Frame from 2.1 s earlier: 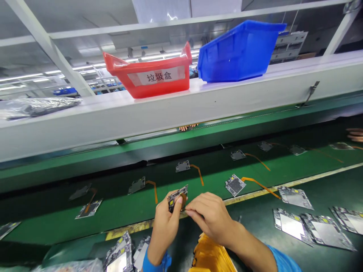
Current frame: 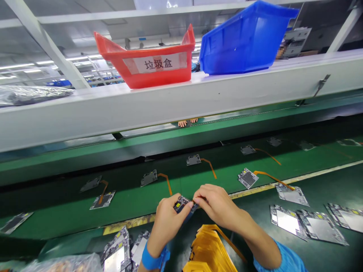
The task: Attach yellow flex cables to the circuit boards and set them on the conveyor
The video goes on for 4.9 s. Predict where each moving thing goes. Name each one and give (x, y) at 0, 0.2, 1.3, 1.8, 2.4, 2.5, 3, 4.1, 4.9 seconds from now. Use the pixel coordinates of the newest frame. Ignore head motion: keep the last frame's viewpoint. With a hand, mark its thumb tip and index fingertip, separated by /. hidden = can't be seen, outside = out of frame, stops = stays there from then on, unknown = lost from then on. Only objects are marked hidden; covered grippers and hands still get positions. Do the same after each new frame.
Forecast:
dark circuit board: (184, 206) (184, 209) (201, 188) stops
yellow flex cable: (227, 238) (226, 237) (229, 185) stops
dark circuit board: hidden hidden hidden (151, 248) (151, 248) (149, 250) (140, 217) (149, 195) (176, 196)
yellow flex cable: hidden hidden hidden hidden hidden hidden hidden (226, 244) (197, 206)
left hand: (190, 201)/(182, 213) (189, 202)/(180, 213) (173, 191)/(171, 184) (150, 212)/(151, 211) (143, 263)/(153, 234) (142, 263)/(148, 240) (147, 215)/(140, 224) (152, 188)/(156, 189) (179, 195)/(179, 204)
right hand: (195, 198)/(196, 205) (194, 199)/(195, 206) (210, 175)/(209, 168) (193, 237)/(193, 247) outside outside (188, 259)/(185, 256) (195, 246)/(197, 242) (195, 199)/(192, 203)

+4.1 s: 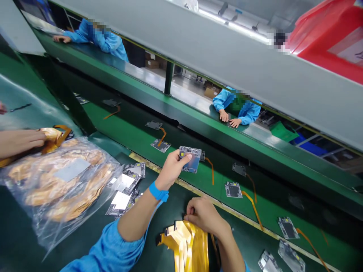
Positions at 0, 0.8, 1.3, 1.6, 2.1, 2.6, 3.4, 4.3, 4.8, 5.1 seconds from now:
dark circuit board: (190, 159) (205, 177) (204, 176) (203, 172) (202, 181) (202, 184) (202, 187) stops
yellow flex cable: (213, 240) (215, 199) (215, 196) (207, 202) (223, 197) (225, 197) (222, 199) (223, 199) (220, 195) (220, 195)
left hand: (193, 155)/(190, 157) (207, 177)/(202, 183) (205, 177)/(202, 183) (202, 171)/(196, 178) (204, 182)/(201, 186) (205, 185)/(200, 187) (204, 187)/(200, 190) (208, 190)/(198, 191) stops
right hand: (186, 219)/(189, 218) (220, 192)/(216, 192) (215, 191)/(211, 191) (205, 198)/(201, 200) (219, 189)/(216, 185) (220, 187)/(216, 191) (217, 190)/(213, 194) (215, 192)/(212, 197) (212, 194)/(211, 193) (212, 196)/(212, 193)

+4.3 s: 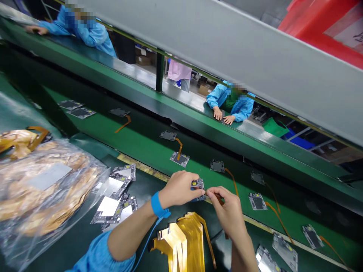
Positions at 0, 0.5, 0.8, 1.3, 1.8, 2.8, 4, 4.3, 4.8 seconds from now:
dark circuit board: (197, 189) (198, 188) (198, 189) (192, 190) (205, 179) (221, 187) stops
yellow flex cable: (218, 196) (215, 194) (215, 194) (210, 191) (219, 188) (241, 203) stops
dark circuit board: (180, 159) (180, 159) (180, 159) (180, 159) (180, 159) (202, 170) (187, 163) (202, 172) (207, 176)
yellow flex cable: hidden hidden hidden hidden hidden hidden (194, 223) (205, 200) (203, 193)
left hand: (202, 190)/(191, 192) (202, 190)/(190, 191) (203, 191)/(189, 190) (199, 184)/(195, 183) (195, 178)/(197, 174) (199, 172)/(199, 168) (187, 158)/(177, 159) (193, 170)/(189, 170) (196, 174)/(196, 175)
right hand: (209, 192)/(206, 197) (206, 194)/(205, 193) (206, 196)/(206, 193) (204, 192)/(202, 190) (218, 186)/(214, 185) (173, 234)/(176, 227) (189, 199)/(189, 199) (201, 194)/(197, 197) (202, 192)/(197, 195)

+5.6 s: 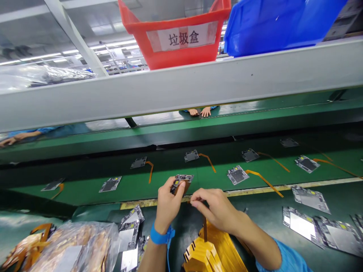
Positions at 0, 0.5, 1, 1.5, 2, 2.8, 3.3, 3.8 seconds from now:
dark circuit board: (182, 183) (190, 189) (190, 190) (190, 192) (190, 192) (190, 194) (191, 195) (190, 196)
yellow flex cable: (205, 225) (212, 186) (212, 186) (211, 187) (212, 188) (210, 190) (210, 191) (209, 193)
left hand: (184, 182)/(184, 185) (192, 188)/(190, 194) (192, 189)/(189, 195) (192, 191)/(189, 197) (192, 191)/(189, 197) (193, 192)/(190, 196) (194, 195)/(191, 198) (195, 194)/(188, 199)
right hand: (193, 202)/(192, 206) (204, 182)/(204, 188) (204, 182)/(203, 188) (203, 184)/(203, 190) (203, 184)/(202, 189) (203, 187)/(203, 194) (202, 190)/(202, 197) (201, 191)/(202, 198)

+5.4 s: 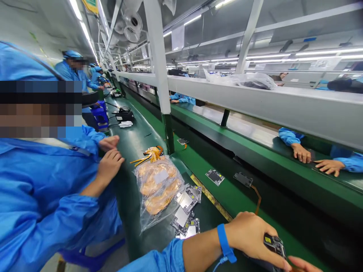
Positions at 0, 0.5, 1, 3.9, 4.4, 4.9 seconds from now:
dark circuit board: (275, 246) (277, 249) (297, 248) outside stops
dark circuit board: (215, 177) (215, 177) (215, 177) (235, 197) (252, 210) (277, 222)
left hand: outside/(268, 252) outside/(275, 253) (284, 247)/(277, 231) (249, 217)/(250, 208) (251, 217)/(250, 205) (272, 220)/(268, 223)

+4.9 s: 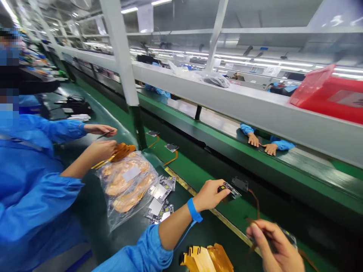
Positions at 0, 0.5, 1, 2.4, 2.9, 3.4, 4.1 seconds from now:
dark circuit board: (230, 190) (233, 194) (232, 191) (235, 200) (232, 198) (234, 201) (234, 202)
yellow flex cable: (254, 234) (246, 216) (240, 223) (263, 213) (266, 230) (255, 237) (255, 228)
left hand: (228, 190)/(225, 194) (233, 196)/(231, 202) (230, 190)/(227, 196) (231, 204)/(227, 209) (230, 198)/(225, 205) (231, 205)/(228, 210) (231, 207)/(227, 210)
right hand: (251, 226)/(249, 226) (243, 217)/(239, 219) (236, 223)/(232, 225) (263, 209)/(259, 205) (268, 216)/(268, 216) (249, 215)/(243, 213) (245, 216)/(240, 216)

